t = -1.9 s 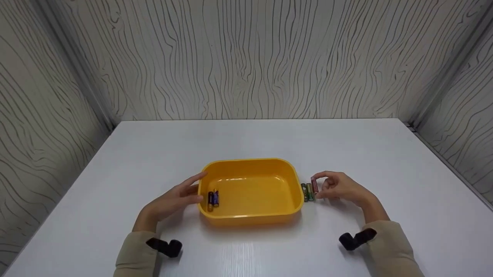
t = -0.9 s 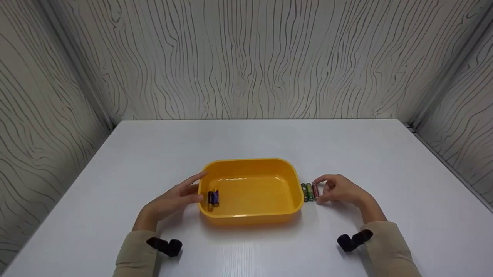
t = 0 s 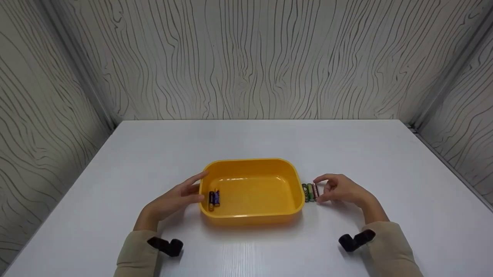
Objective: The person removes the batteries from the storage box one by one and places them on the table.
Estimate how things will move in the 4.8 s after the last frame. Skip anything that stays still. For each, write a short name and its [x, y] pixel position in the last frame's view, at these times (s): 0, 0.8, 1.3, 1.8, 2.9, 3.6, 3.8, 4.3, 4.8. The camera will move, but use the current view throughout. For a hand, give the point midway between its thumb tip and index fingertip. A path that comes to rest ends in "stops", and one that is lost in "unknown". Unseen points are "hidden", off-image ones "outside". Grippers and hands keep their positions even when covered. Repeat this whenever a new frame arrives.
right hand: [319, 197] [314, 184] [290, 194] [276, 195] [244, 204] [227, 203] [224, 201] stops

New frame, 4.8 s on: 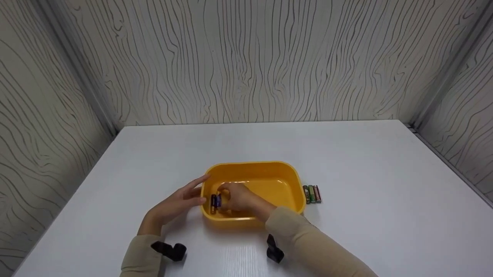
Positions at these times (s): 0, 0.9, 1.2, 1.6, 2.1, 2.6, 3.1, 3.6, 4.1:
blue and yellow battery: [219, 200] [219, 197] [220, 195] [223, 193] [234, 194] [247, 192] [256, 189] [266, 182] [282, 175]
right hand: [224, 207] [225, 204] [225, 202] [229, 201] [238, 201] [252, 199] [261, 196] [272, 189] [287, 183]

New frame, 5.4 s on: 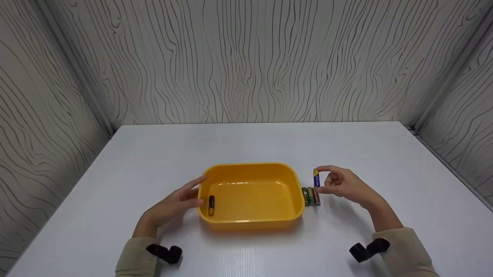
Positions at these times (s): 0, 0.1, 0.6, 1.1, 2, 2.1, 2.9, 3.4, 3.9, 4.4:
blue and yellow battery: [317, 178] [318, 180] [322, 187] [322, 192] [321, 195] stops
right hand: [320, 188] [322, 188] [325, 194] [326, 199] [326, 202] [325, 202] [325, 201] [317, 188] [301, 184] [286, 188]

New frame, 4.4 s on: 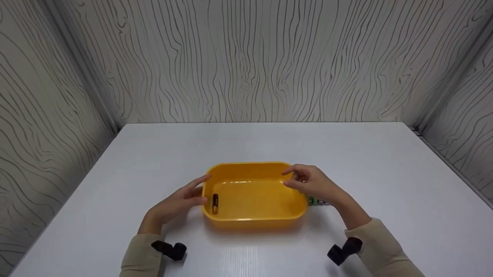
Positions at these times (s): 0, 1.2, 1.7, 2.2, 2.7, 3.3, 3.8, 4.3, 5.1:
black and copper battery: [215, 204] [215, 204] [215, 204] [215, 204] [215, 204] [215, 203] [217, 202] [217, 196] [221, 196]
right hand: [289, 187] [254, 195] [238, 200] [227, 207] [224, 209] [219, 214] [220, 212] [221, 206] [227, 205]

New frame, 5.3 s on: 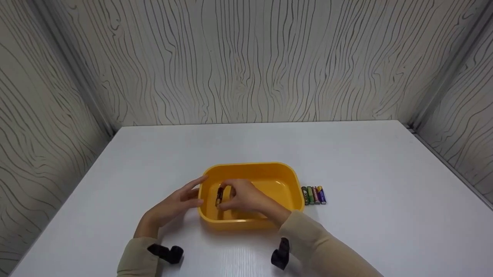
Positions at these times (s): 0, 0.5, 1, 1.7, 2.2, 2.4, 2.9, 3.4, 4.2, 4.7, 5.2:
black and copper battery: [220, 197] [225, 196] [235, 192] [247, 187] [262, 184] [269, 184] [288, 183] [301, 183] [321, 184] [326, 187] [328, 192]
right hand: [224, 205] [229, 206] [239, 200] [251, 194] [267, 192] [273, 192] [292, 191] [306, 192] [326, 193] [330, 195] [332, 199]

